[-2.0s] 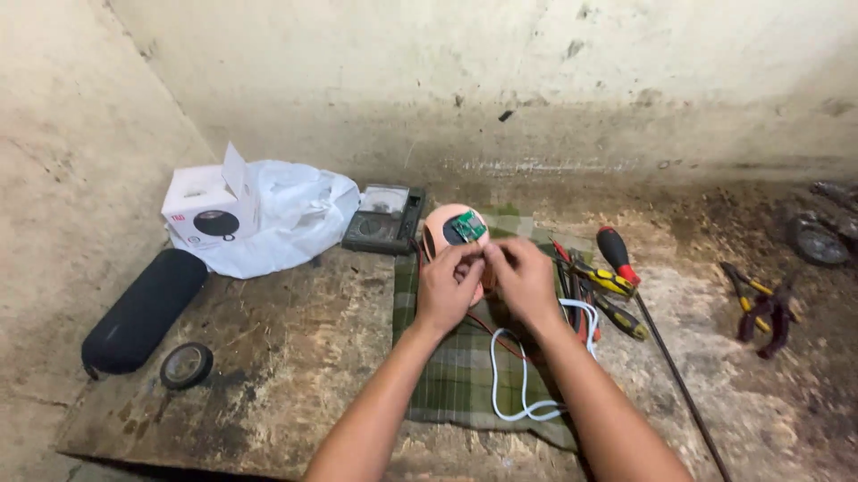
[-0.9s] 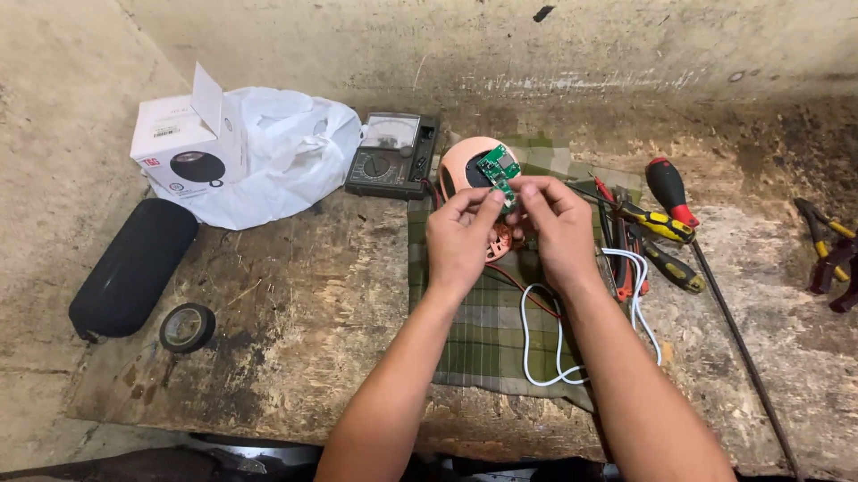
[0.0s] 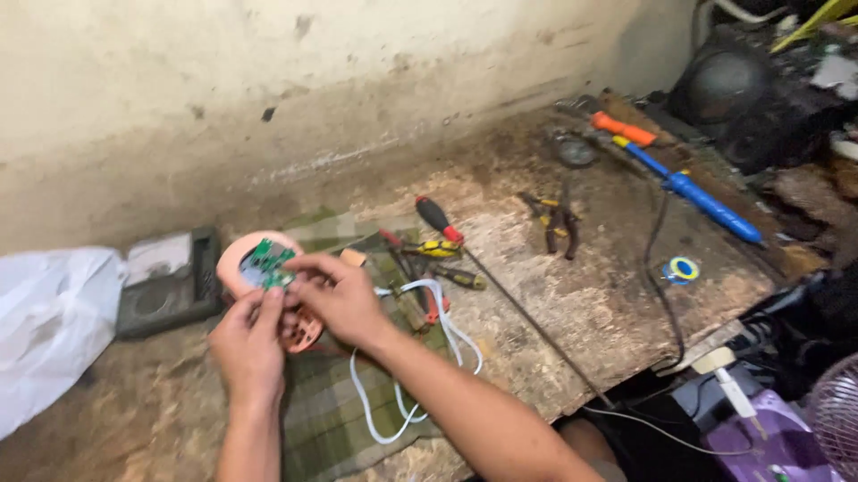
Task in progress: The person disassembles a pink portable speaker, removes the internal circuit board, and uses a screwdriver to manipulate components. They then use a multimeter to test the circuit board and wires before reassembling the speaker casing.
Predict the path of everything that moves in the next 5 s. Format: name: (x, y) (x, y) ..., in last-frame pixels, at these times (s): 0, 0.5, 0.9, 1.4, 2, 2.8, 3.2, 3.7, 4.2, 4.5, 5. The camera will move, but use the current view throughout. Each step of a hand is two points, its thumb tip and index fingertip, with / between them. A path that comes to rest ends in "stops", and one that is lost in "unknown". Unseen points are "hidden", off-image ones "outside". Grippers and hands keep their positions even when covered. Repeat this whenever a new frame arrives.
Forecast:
small green circuit board: (277, 280) (286, 280) (283, 281) (294, 295) hidden hidden hidden hidden hidden hidden hidden
red and black multimeter probes with leads: hidden hidden hidden (410, 310) (410, 310) (358, 351) (376, 330) (356, 314) (343, 314) (370, 266) (368, 365)
white USB cable: (413, 353) (413, 353) (413, 353) (413, 353) (413, 353) (401, 331) (409, 303) (409, 293) (380, 383) stops
left hand: (281, 289)/(288, 291) (278, 294)/(291, 289) (273, 291)/(287, 288) (286, 298)/(283, 296) (342, 380)/(351, 355) (302, 399)/(307, 397) (280, 402)/(289, 401) (208, 436)/(221, 427) (235, 425)/(248, 413) (270, 405)/(284, 388) (349, 441)/(321, 408)
right hand: (295, 287)/(289, 265) (298, 284)/(290, 263) (297, 283)/(289, 263) (371, 246)/(361, 236) (411, 294)/(411, 276) (403, 351)/(396, 323) (412, 278)/(420, 250) (420, 242)/(425, 222) (361, 306)/(359, 301) (371, 265)/(362, 265) (339, 328)/(318, 334)

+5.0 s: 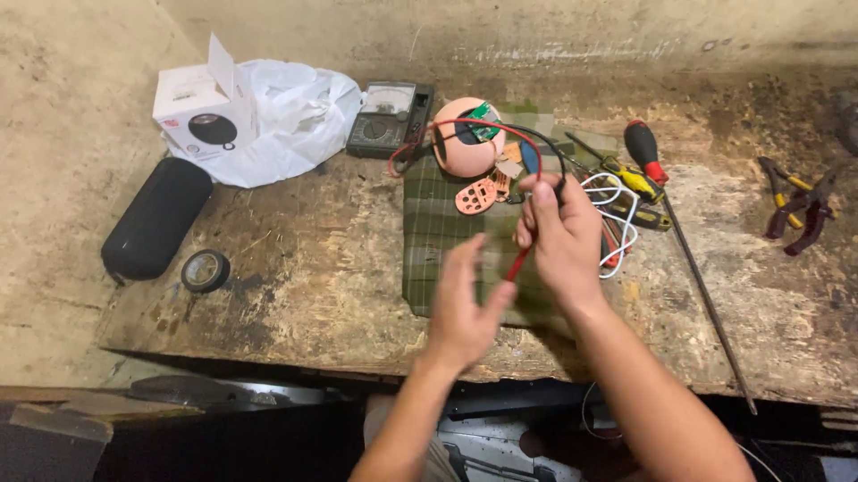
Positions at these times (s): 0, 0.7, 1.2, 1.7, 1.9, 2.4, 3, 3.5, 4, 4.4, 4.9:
red and black multimeter probes with leads: (530, 244) (499, 280) (478, 267) (502, 248) (505, 253) (601, 154) (613, 159) (577, 175) (505, 212) (514, 207) (507, 210)
left hand: (508, 281)/(491, 250) (497, 301)/(508, 306) (453, 257)/(456, 240) (466, 227)/(476, 212) (463, 223)/(474, 208) (485, 197)/(489, 199) (515, 166)/(519, 165) (489, 143)/(482, 138) (473, 144)/(474, 146) stops
right hand: (544, 186)/(523, 185) (509, 301)/(505, 288) (474, 279)/(486, 263) (470, 264)/(491, 260) (466, 270)/(488, 269) (628, 147)/(614, 169) (613, 141)/(610, 160) (548, 163)/(560, 177) (468, 217)/(488, 218) (473, 213)/(496, 216) (469, 218)/(495, 221)

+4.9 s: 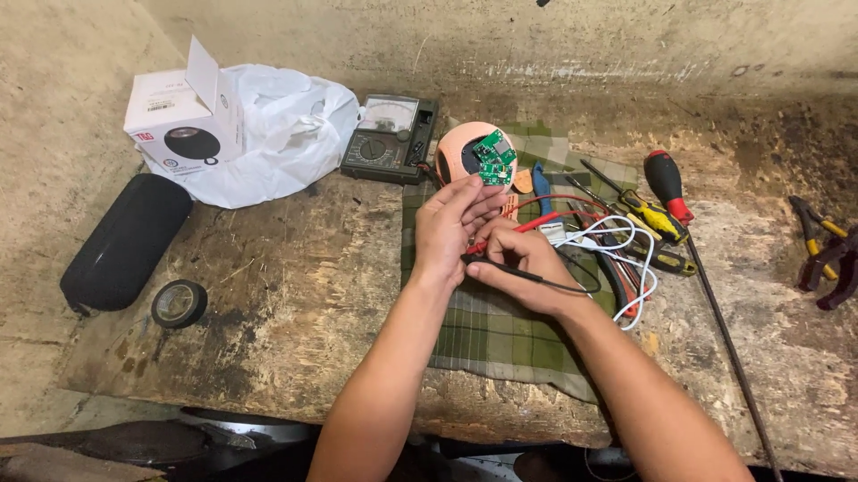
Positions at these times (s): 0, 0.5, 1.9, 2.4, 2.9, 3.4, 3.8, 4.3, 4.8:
red and black multimeter probes with leads: (515, 250) (512, 254) (559, 221) (550, 218) stops
right hand: (473, 267)/(503, 271) (475, 280)/(506, 278) (517, 207)/(545, 229) (506, 202)/(533, 222) stops

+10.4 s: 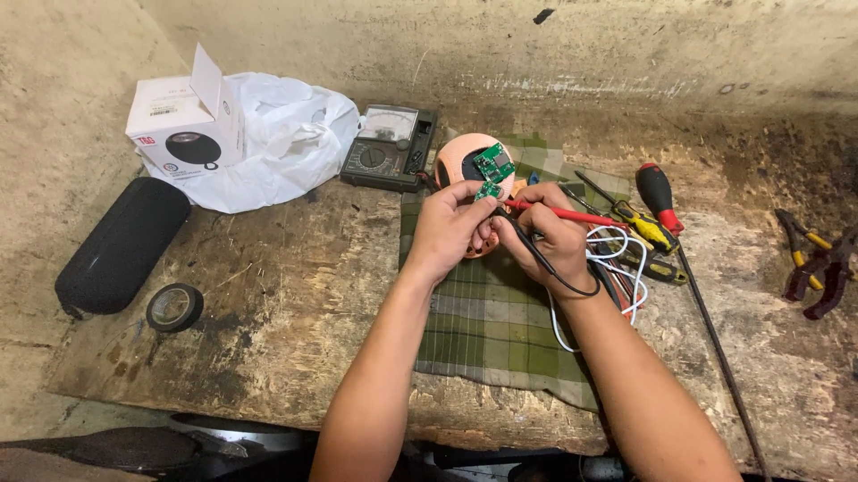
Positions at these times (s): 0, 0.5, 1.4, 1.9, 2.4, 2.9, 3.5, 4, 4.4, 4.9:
small green circuit board: (489, 191) (489, 192) (488, 197) (488, 194) (486, 193) (486, 192) (490, 193) (484, 186) (465, 187) (473, 196)
red and black multimeter probes with leads: (544, 229) (544, 229) (544, 230) (542, 231) (540, 231) (541, 232) (542, 231) (573, 231) (471, 311) (454, 294)
left hand: (492, 202)/(498, 190) (492, 201)/(496, 191) (477, 195)/(489, 189) (494, 209)/(496, 193) (493, 206)/(497, 194) (491, 205)/(496, 193) (483, 201)/(492, 191) (472, 187)/(477, 178) (454, 190)/(459, 183) (460, 199)/(465, 190)
right hand: (497, 215)/(521, 234) (498, 215)/(521, 233) (498, 216)/(522, 235) (496, 215)/(521, 237) (496, 217)/(520, 237) (496, 218)/(520, 237) (498, 216)/(521, 236) (525, 213)/(543, 234) (462, 358)/(484, 342) (461, 332)/(453, 317)

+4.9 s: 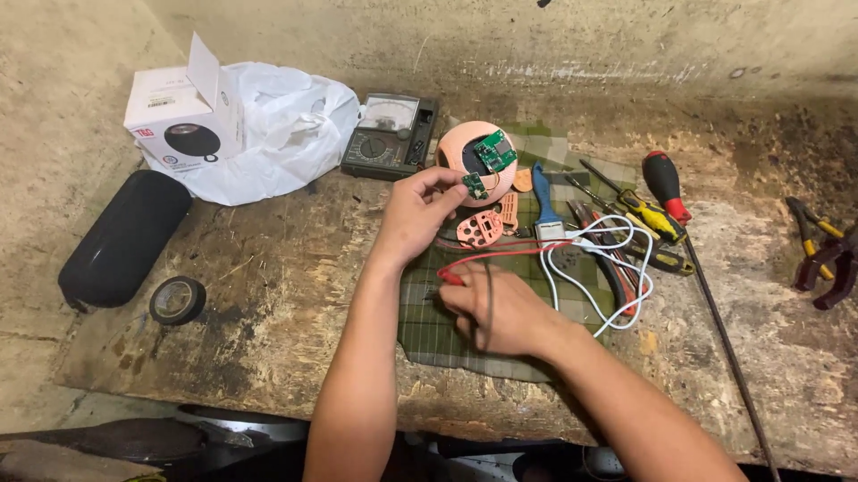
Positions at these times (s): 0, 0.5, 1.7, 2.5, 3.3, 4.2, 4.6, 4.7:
larger green main circuit board: (495, 151) (495, 151) (495, 151) (495, 151) (494, 147) (522, 170) (528, 174) (527, 175)
red and black multimeter probes with leads: (456, 285) (469, 272) (585, 203) (548, 203) (564, 170) (578, 178) stops
left hand: (461, 189)/(466, 180) (450, 182)/(457, 174) (466, 180)/(464, 172) (486, 198)/(490, 182) (490, 185)/(461, 125) (495, 220)/(475, 147) stops
right hand: (463, 324)/(455, 308) (475, 303)/(453, 280) (550, 199)/(540, 175) (507, 225)/(516, 188) (530, 169)/(532, 146) (540, 170)/(538, 163) (539, 179)/(532, 167) (539, 181)/(532, 167)

